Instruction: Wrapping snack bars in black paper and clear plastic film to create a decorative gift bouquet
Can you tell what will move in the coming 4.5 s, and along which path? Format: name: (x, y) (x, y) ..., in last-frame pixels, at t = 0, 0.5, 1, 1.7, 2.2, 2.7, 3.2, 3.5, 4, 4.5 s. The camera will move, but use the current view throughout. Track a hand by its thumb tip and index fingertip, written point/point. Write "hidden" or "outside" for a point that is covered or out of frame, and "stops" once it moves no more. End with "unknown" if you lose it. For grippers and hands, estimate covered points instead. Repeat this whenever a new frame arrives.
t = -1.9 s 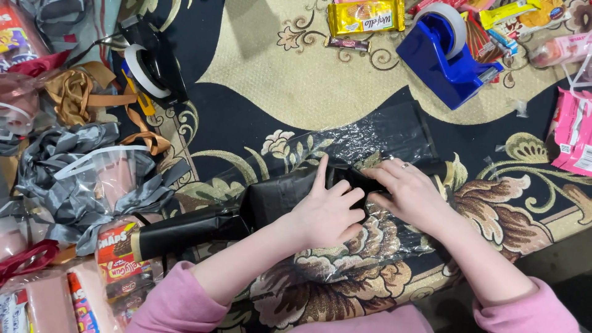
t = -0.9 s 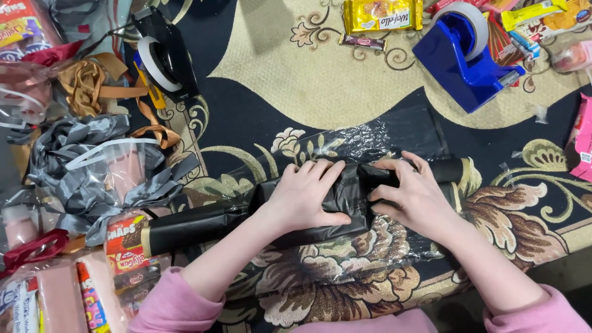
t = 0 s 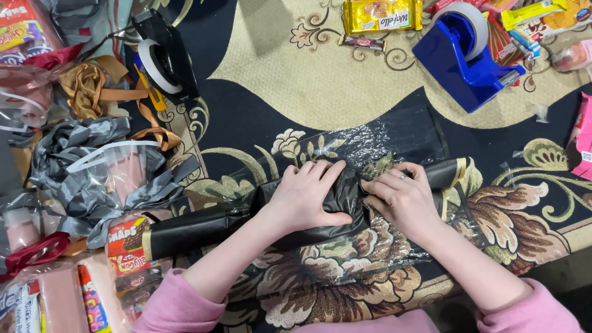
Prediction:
piece of clear tape: hidden hidden hidden hidden hidden (521, 53) (513, 107) (496, 107) (441, 162) (381, 193)
left hand: (348, 217)/(343, 161) (370, 211)/(368, 181) (364, 200)/(362, 185) (366, 197)/(364, 187) stops
right hand: (365, 198)/(367, 188) (363, 195)/(373, 190) (381, 199)/(388, 174) (408, 188)/(413, 173) (514, 60)/(518, 60) (538, 61)/(542, 62) (523, 102)/(525, 100) (506, 107)/(506, 107) (455, 165)/(453, 152) (387, 197)/(393, 194)

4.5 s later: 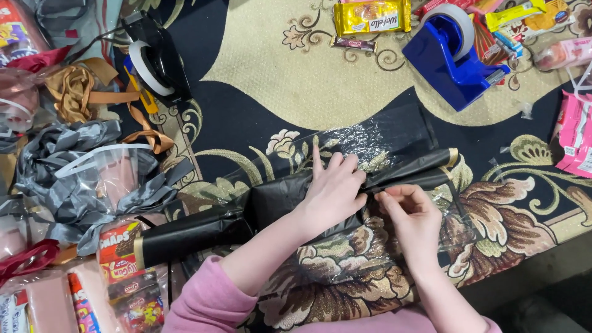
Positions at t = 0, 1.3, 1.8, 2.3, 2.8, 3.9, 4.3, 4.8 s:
left hand: (361, 195)/(356, 185) (359, 195)/(368, 174) (362, 195)/(363, 184) (361, 198)/(357, 189) (273, 199)/(285, 188) (247, 227)/(246, 216) stops
right hand: (381, 197)/(386, 193) (379, 197)/(384, 194) (376, 197)/(380, 194) (373, 197)/(382, 195) (363, 196)/(362, 184) (364, 185)/(360, 177) stops

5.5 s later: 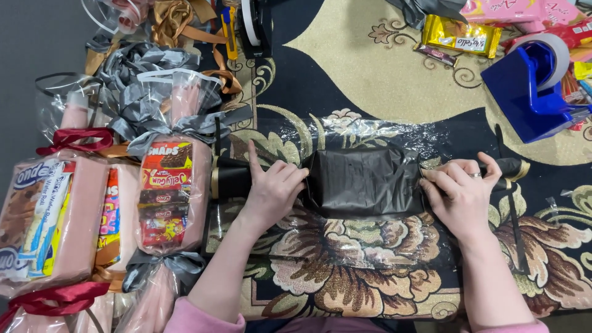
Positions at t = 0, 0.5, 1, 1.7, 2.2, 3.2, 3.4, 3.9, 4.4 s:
clear plastic film sheet: (364, 191) (364, 191) (364, 191) (364, 191) (364, 191) (361, 177) (363, 175) (362, 174) (363, 170)
left hand: (301, 180)/(306, 171) (305, 182)/(310, 174) (308, 179)/(310, 179) (307, 181)/(308, 168) (300, 181)/(301, 162) (297, 214)/(297, 211) (316, 209)/(304, 206) (315, 188)/(305, 195) (379, 199)/(367, 176)
right hand: (425, 177)/(425, 173) (429, 184)/(429, 181) (426, 181)/(426, 180) (422, 173)/(421, 170) (421, 172)/(417, 159) (431, 203)/(431, 202) (423, 195)/(427, 192) (380, 202)/(394, 197) (380, 193)/(392, 191)

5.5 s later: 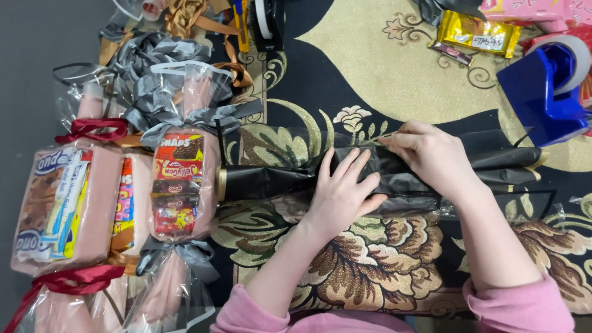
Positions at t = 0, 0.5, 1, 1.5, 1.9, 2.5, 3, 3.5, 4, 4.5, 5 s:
black paper-wrapped snack bundle: (372, 172) (373, 173) (381, 179) (381, 184) (384, 189) (381, 189) stops
clear plastic film sheet: (375, 173) (374, 173) (384, 178) (381, 179) (381, 189) (379, 196) (378, 204) (382, 201) (378, 202) (381, 197) (377, 192)
left hand: (385, 191)/(375, 174) (385, 195)/(373, 165) (392, 177)/(377, 145) (389, 181)/(374, 153) (346, 162)/(353, 144) (367, 201)/(363, 161) (365, 215)/(373, 177) (368, 234)/(374, 181) (367, 203)/(371, 182) (369, 223)/(375, 186) (365, 220)/(375, 185)
right hand: (391, 148)/(388, 145) (392, 163)/(387, 149) (394, 140)/(389, 140) (396, 151)/(391, 150) (399, 168)/(392, 161) (408, 186)/(392, 170) (388, 269)/(385, 251) (394, 216)/(400, 210) (383, 253)/(378, 241) (382, 216)/(385, 211) (374, 213)/(379, 204)

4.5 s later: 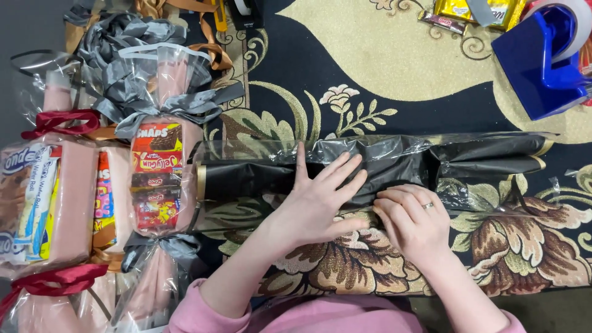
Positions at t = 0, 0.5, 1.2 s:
right hand: (373, 204)/(376, 198) (364, 201)/(370, 191) (359, 201)/(377, 153)

